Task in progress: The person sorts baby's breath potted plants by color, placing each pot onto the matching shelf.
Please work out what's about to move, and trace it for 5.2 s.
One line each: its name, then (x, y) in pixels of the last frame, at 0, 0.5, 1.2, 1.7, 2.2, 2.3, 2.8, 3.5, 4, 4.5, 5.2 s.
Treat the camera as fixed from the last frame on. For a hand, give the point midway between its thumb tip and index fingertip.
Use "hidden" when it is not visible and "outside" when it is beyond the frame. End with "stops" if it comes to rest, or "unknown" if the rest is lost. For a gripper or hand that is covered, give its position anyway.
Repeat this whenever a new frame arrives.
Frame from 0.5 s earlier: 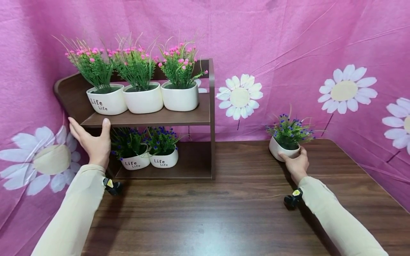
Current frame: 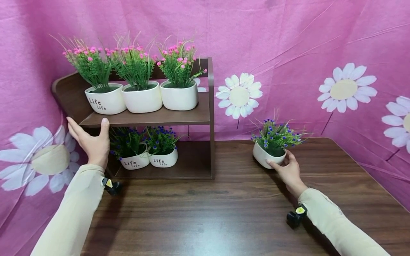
white pot of purple baby's breath: (270, 147) (251, 163) (214, 184) (195, 183) (190, 176) (187, 174) (185, 165) (190, 154) (190, 151) stops
right hand: (282, 155) (264, 169) (228, 188) (207, 187) (201, 179) (199, 177) (196, 170) (203, 160) (205, 156) (204, 154) (203, 157)

